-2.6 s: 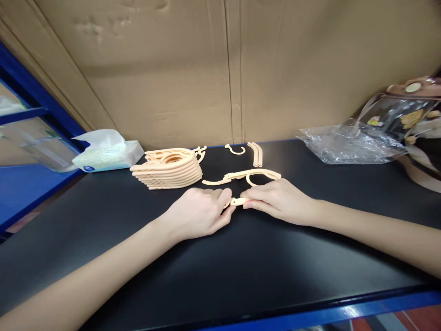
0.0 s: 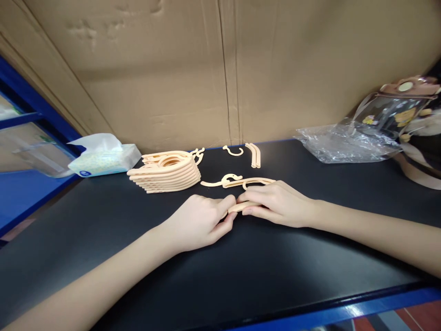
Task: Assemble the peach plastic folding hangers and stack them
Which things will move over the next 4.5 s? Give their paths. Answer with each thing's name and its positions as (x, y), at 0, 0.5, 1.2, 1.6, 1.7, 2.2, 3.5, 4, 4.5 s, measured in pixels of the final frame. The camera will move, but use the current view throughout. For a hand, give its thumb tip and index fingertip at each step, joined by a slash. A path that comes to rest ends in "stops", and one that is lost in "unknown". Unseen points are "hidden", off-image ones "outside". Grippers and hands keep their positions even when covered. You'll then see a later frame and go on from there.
left hand: (232, 215)/(226, 219) (231, 216)/(224, 220) (222, 205)/(241, 205) (221, 206)/(244, 201) (221, 206)/(244, 200) (229, 211)/(245, 205) (234, 212)/(244, 205) (228, 200)/(229, 195) (231, 199)/(227, 201)
right hand: (245, 210)/(241, 208) (249, 179)/(247, 186) (258, 176)/(248, 176) (258, 177)/(249, 176) (258, 177)/(249, 176) (258, 178)/(249, 175) (255, 180)/(245, 179) (254, 186)/(242, 188) (252, 193)/(252, 184)

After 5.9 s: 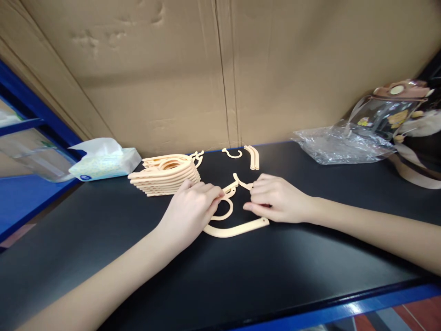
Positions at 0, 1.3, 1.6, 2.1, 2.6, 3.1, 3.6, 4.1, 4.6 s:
peach folding hanger: (224, 213) (221, 206) (222, 201) (223, 197) (224, 198) (223, 201) (226, 201) stops
peach hanger extension arm: (244, 184) (264, 196) (265, 192) (258, 192) (258, 199) (261, 203) stops
left hand: (219, 197)/(222, 198) (242, 228)/(235, 226) (241, 216)/(234, 220) (241, 211)/(232, 216) (241, 211)/(237, 213) (242, 215)/(246, 219) stops
right hand: (245, 208)/(261, 214) (261, 204)/(268, 203) (262, 200)/(266, 200) (260, 192)/(266, 204) (258, 200)/(266, 212) (256, 209)/(264, 211) (257, 210)/(266, 206) (255, 208)/(268, 210) (258, 210)/(268, 205)

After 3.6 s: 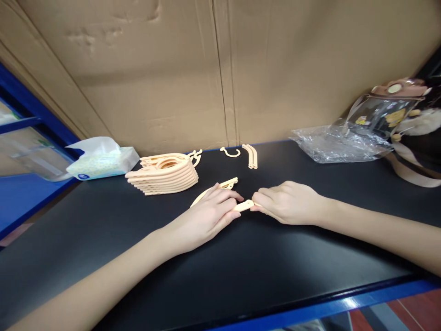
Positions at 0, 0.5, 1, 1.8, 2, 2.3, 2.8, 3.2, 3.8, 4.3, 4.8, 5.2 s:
peach folding hanger: (222, 200) (222, 198) (223, 199) (224, 199) (223, 199) (224, 200) (224, 200) (224, 204) (226, 206) (226, 208) (228, 211) (231, 208)
peach hanger extension arm: (256, 203) (259, 199) (259, 203) (260, 205) (261, 205) (261, 205) (262, 208) (263, 209) (253, 197) (248, 202) (244, 209) (241, 205)
left hand: (238, 214)/(241, 216) (238, 213)/(242, 215) (238, 215)/(241, 218) (238, 214)/(241, 217) (239, 215)/(244, 215) (239, 215)/(244, 216) (239, 216)/(241, 221) (227, 207)/(233, 194) (223, 201)/(228, 184) (224, 198)/(226, 185) (227, 198)/(226, 186) (224, 192)/(227, 185)
right hand: (253, 208)/(262, 205) (251, 206)/(264, 208) (254, 209)/(264, 204) (254, 208)/(263, 202) (254, 208)/(262, 203) (254, 208)/(263, 204) (255, 209)/(265, 206) (264, 214)/(265, 214) (261, 213)/(256, 215) (257, 234)/(258, 220) (264, 236)/(250, 225) (274, 227)/(249, 226)

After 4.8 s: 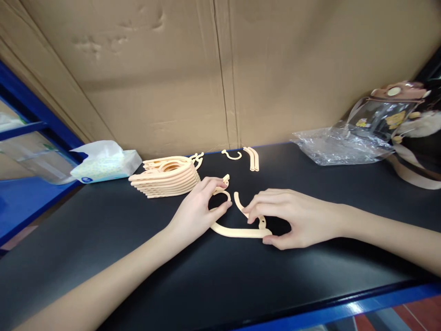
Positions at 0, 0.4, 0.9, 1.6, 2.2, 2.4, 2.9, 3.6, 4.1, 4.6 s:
peach folding hanger: (231, 213) (234, 211) (237, 201) (242, 210) (244, 211) (245, 213) (249, 224) (238, 196) stops
left hand: (229, 201)/(229, 189) (227, 195)/(230, 187) (217, 198)/(233, 188) (222, 201)/(234, 189) (224, 208)/(239, 191) (225, 212)/(241, 193) (243, 245)/(248, 196) (239, 218)/(235, 178) (237, 219)/(235, 178) (236, 222)/(240, 182)
right hand: (267, 239)/(253, 228) (277, 230)/(253, 229) (279, 213)/(255, 215) (259, 205)/(254, 202) (257, 215)/(255, 204) (256, 216)/(255, 206) (256, 227)/(240, 212) (255, 194)/(269, 202) (257, 192)/(261, 203) (257, 194)/(260, 204)

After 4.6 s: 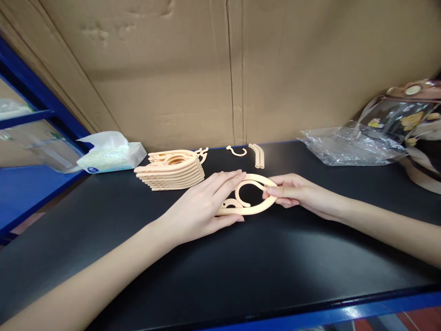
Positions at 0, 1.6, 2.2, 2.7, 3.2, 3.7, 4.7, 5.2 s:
peach folding hanger: (245, 195) (169, 158) hidden hidden (169, 157) stops
left hand: (242, 218)/(247, 178) (166, 167)/(170, 146) unknown
right hand: (264, 190)/(267, 201) (265, 213)/(249, 191) (265, 213)/(248, 191) unknown

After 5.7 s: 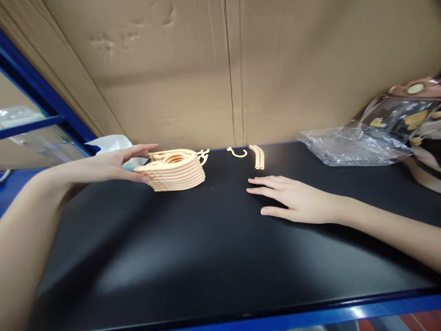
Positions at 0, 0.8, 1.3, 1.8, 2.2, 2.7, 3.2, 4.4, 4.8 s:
pair of peach hanger extension arms: (203, 156) (203, 156) (203, 156) (206, 157) (208, 158) (221, 160) (228, 178) (237, 190) (236, 188)
left hand: (152, 178)/(156, 147) (243, 214)/(250, 184) (235, 180)/(231, 164) unknown
right hand: (264, 214)/(247, 192) (263, 213)/(248, 187) (264, 213)/(251, 185) stops

